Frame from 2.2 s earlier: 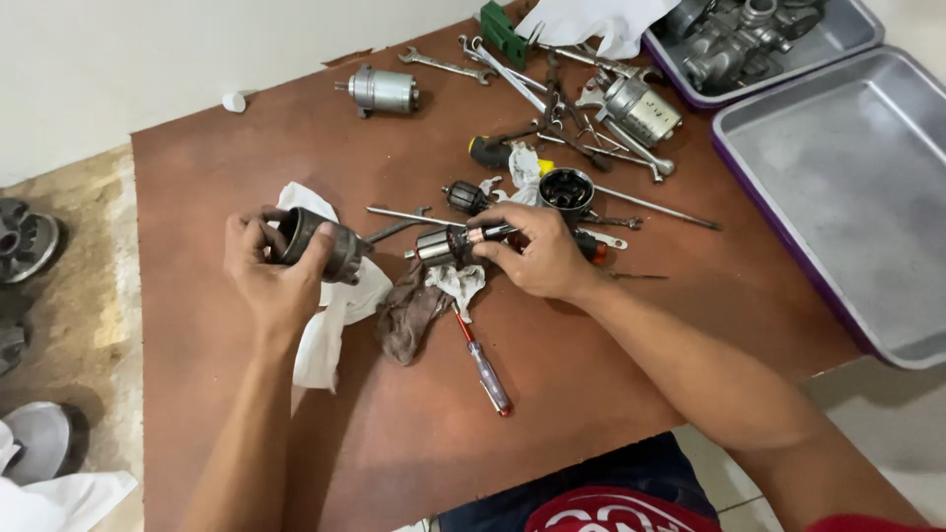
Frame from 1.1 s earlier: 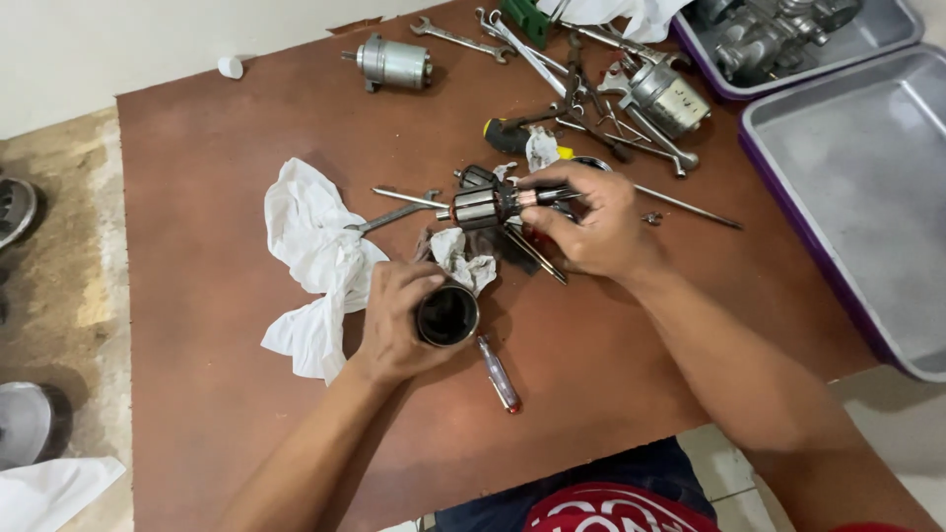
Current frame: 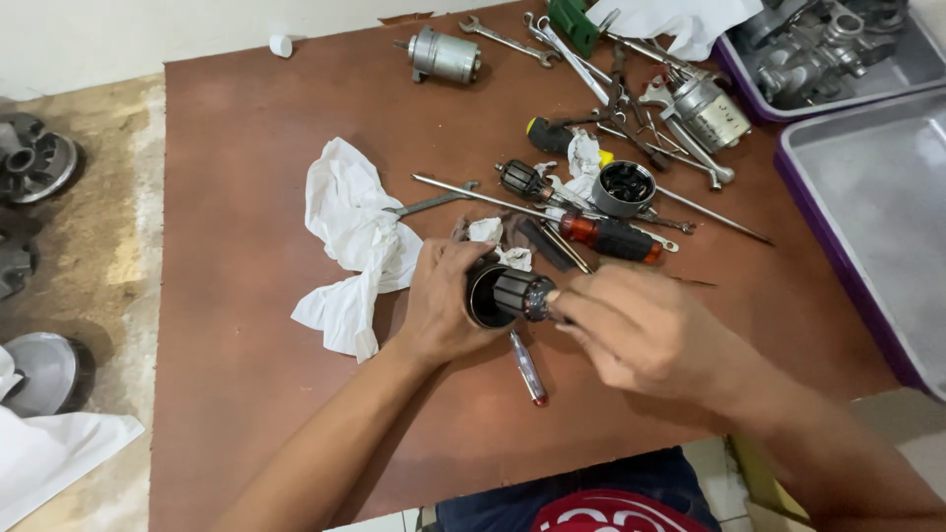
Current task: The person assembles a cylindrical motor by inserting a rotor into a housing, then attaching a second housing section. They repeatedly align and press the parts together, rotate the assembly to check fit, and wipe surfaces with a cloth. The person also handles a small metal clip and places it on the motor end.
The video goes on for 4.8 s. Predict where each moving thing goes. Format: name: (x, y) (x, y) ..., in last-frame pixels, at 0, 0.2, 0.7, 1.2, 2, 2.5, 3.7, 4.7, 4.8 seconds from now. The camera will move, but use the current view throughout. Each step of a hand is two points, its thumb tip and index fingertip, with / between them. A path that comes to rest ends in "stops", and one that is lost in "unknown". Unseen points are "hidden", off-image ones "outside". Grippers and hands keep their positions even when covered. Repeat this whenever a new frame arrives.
dark cylindrical motor housing: (491, 294) (494, 294) (502, 296) (506, 296) (509, 291) (514, 288) (488, 271) (478, 271) (480, 270)
motor rotor with long shaft: (538, 300) (528, 302) (531, 306) (530, 308) (533, 298) (534, 293) (505, 264) stops
left hand: (525, 303)/(493, 240) (525, 302)/(498, 242) (528, 298)/(508, 241) (524, 291)/(513, 244) (539, 299)/(520, 250) (541, 295)/(521, 250) (521, 283)/(489, 237) (504, 282)/(480, 234) (513, 281)/(482, 234)
right hand: (562, 322)/(553, 296) (566, 354)/(535, 309) (551, 355)/(532, 324) (550, 362)/(535, 331) (580, 344)/(540, 304) (553, 320)/(543, 290) (525, 293)/(517, 240) (485, 279)/(497, 258) (486, 277)/(502, 257)

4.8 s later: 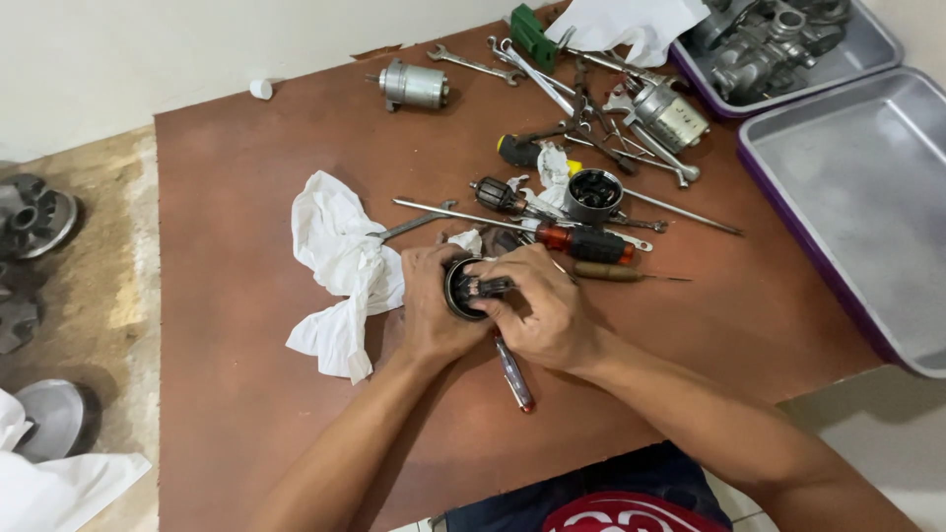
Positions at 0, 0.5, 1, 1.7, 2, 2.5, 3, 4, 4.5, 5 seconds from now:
dark cylindrical motor housing: (466, 288) (464, 287) (462, 289) (463, 289) (463, 289) (467, 288) (463, 255) (447, 261) (445, 265) (454, 282)
motor rotor with long shaft: (477, 287) (473, 288) (473, 286) (474, 290) (474, 292) (482, 294) (473, 216) (443, 229) (442, 239) (460, 270)
left hand: (499, 296)/(464, 254) (491, 297)/(464, 252) (499, 301)/(466, 250) (500, 302)/(466, 253) (496, 302)/(467, 252) (500, 296)/(473, 250) (466, 261)/(432, 206) (491, 281)/(446, 232) (486, 283)/(432, 231) (487, 291)/(456, 237)
right hand: (464, 295)/(478, 274) (464, 293)/(473, 277) (473, 299)/(465, 274) (468, 305)/(465, 272) (474, 300)/(470, 281) (472, 309)/(467, 283) (461, 229)/(467, 226) (429, 202)/(440, 195) (424, 208)/(426, 203) (421, 225)/(469, 276)

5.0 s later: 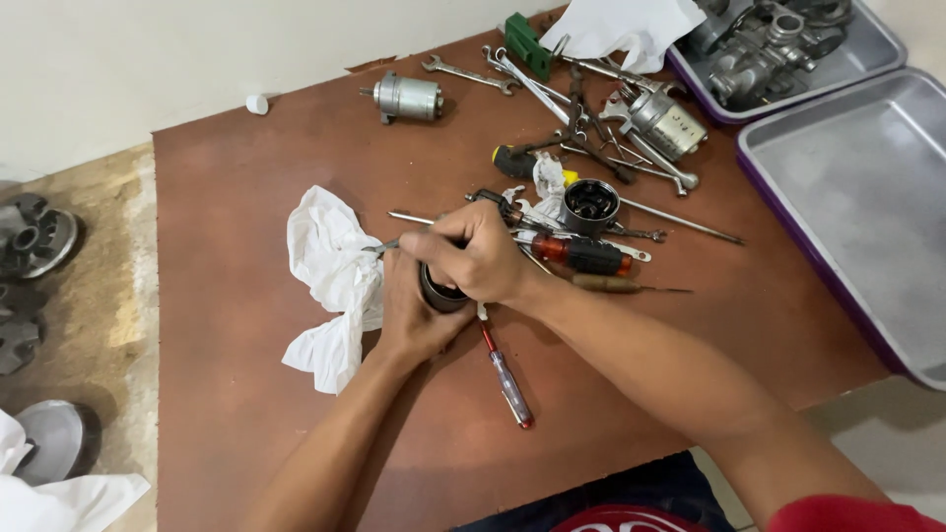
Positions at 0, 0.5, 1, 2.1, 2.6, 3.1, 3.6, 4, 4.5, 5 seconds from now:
motor rotor with long shaft: (442, 281) (432, 251) (444, 265) (445, 274) stops
left hand: (476, 299)/(442, 246) (470, 297)/(423, 240) (475, 295)/(436, 243) stops
right hand: (402, 238)/(451, 286) (421, 265)/(464, 250) (432, 268)/(475, 267) (443, 273)/(471, 259) (455, 262)/(460, 258) (435, 263)/(466, 250) (448, 270)/(470, 251) (467, 264)/(464, 259) (466, 259)/(465, 259) (442, 268)/(481, 244)

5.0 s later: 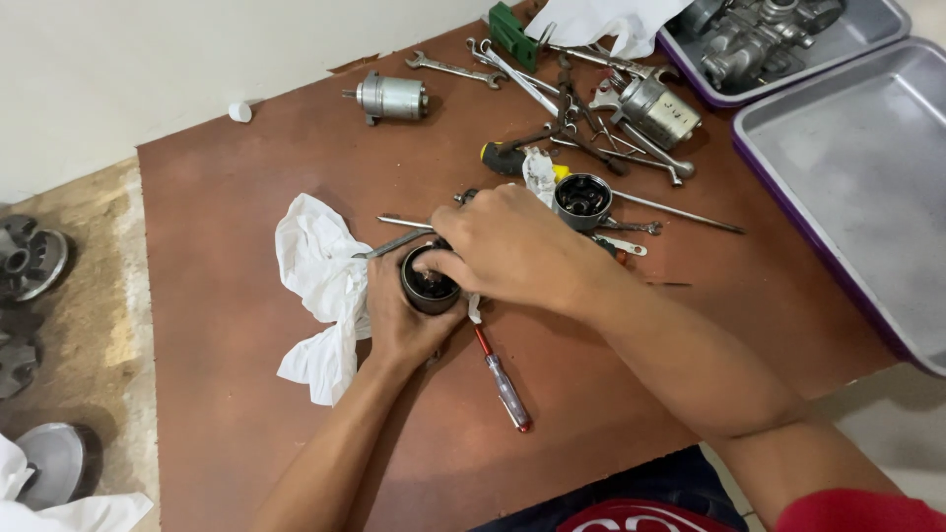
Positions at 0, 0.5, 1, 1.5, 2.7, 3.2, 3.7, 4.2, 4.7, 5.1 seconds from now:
dark cylindrical motor housing: (430, 284) (429, 282) (430, 285) (423, 277) (419, 250) (406, 255) (405, 257) (412, 263) (416, 269) (416, 272)
motor rotor with long shaft: (430, 273) (428, 269) (431, 272) (428, 259) (473, 264) (438, 290) (443, 288) (447, 300) stops
clear and red tester screwdriver: (504, 384) (504, 384) (504, 384) (504, 384) (504, 384) (504, 384) (551, 388) (538, 374) stops
left hand: (472, 293)/(425, 240) (469, 297)/(423, 242) (469, 297)/(422, 241) (458, 292)/(413, 239) (443, 259)/(416, 238) (392, 245)/(408, 242) (407, 250)/(403, 241) (403, 256)/(410, 259) (415, 260)/(419, 261) (418, 264)/(422, 259)
right hand: (426, 268)/(466, 241) (444, 260)/(443, 246) (445, 263)/(442, 262) (434, 270)/(440, 257) (486, 262)/(478, 261) (452, 313)/(455, 314) (455, 310)/(458, 299) (447, 283)/(451, 306) (448, 309)/(458, 303) (447, 316)/(459, 308)

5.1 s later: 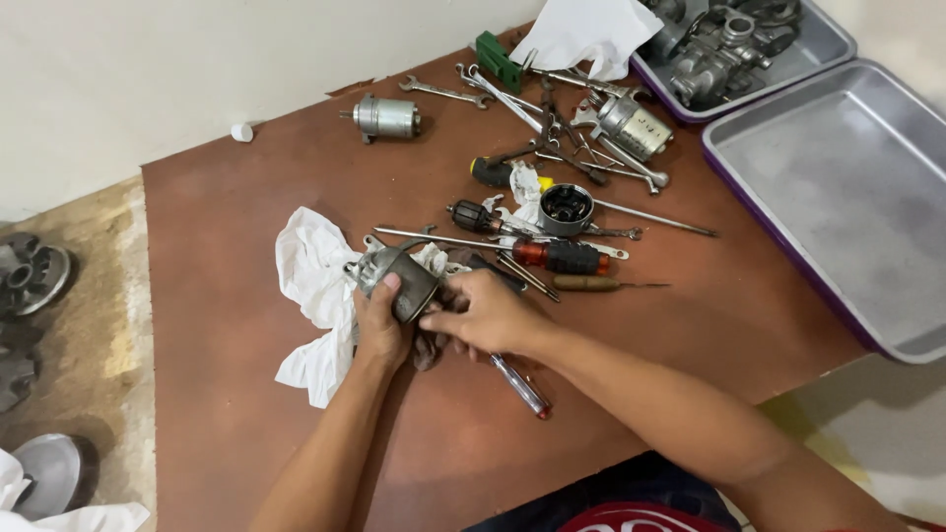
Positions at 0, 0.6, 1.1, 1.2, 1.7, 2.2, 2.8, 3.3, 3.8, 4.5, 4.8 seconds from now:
dark cylindrical motor housing: (398, 282) (393, 277) (391, 274) (379, 273) (359, 265) (358, 266) (361, 265) stops
motor rotor with long shaft: (432, 307) (430, 301) (430, 301) (417, 297) (375, 286) (369, 291) (375, 288) (378, 286) (379, 286) (382, 291) (381, 275)
grey motor end cap: (565, 211) (565, 211) (565, 211) (565, 211) (565, 211) (565, 211) (565, 211) (565, 211) (574, 203) (558, 189) (493, 225)
left hand: (399, 274)/(404, 270) (393, 267)/(398, 263) (381, 259)/(387, 265) (353, 253)/(388, 258) (307, 255)/(378, 248) (310, 256)/(381, 249) (309, 254)/(380, 253) (316, 249)/(385, 247) stops
right hand: (428, 325)/(440, 318) (426, 321)/(442, 321) (424, 330)/(449, 321) (426, 336)/(444, 326) (428, 334)/(426, 309) (429, 333)/(427, 317) (437, 324)/(430, 305) (613, 208)/(620, 167) (584, 233)/(584, 183) (563, 229)/(576, 160) (497, 270)/(505, 198)

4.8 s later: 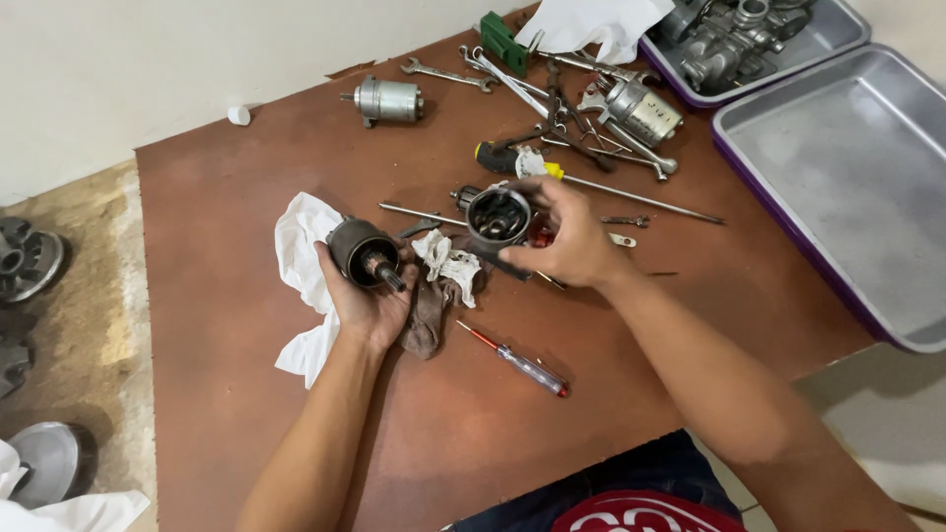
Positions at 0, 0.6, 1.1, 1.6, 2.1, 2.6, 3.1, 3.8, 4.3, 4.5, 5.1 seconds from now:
dark cylindrical motor housing: (362, 253) (364, 252) (373, 250) (383, 253) (391, 257) (387, 257) (383, 257) (380, 256) stops
motor rotor with long shaft: (380, 267) (379, 269) (402, 271) (424, 277) (433, 281) (429, 279) (424, 276) (422, 275) (417, 271) stops
grey motor end cap: (498, 217) (477, 235) (470, 242) (475, 240) (475, 238) (474, 240) (465, 253) (472, 257) (478, 262) (482, 267) (469, 278)
left hand: (307, 240)/(383, 237) (312, 238)/(385, 236) (320, 234)/(388, 238) (304, 245)/(389, 229) (316, 247)/(391, 230) (334, 241)/(387, 231) (329, 239)/(382, 229) (321, 246)/(379, 234) (328, 241)/(377, 231) (324, 241)/(379, 229) (321, 248)/(381, 228)
right hand: (499, 263)/(508, 189) (480, 275)/(493, 200) (468, 277)/(484, 206) (477, 273)/(492, 204) (479, 273)/(494, 206) (475, 276)/(489, 210) (466, 287)/(476, 220) (480, 261)/(480, 232) (490, 253)/(480, 249) (497, 253)/(478, 253) (486, 269)/(467, 250)

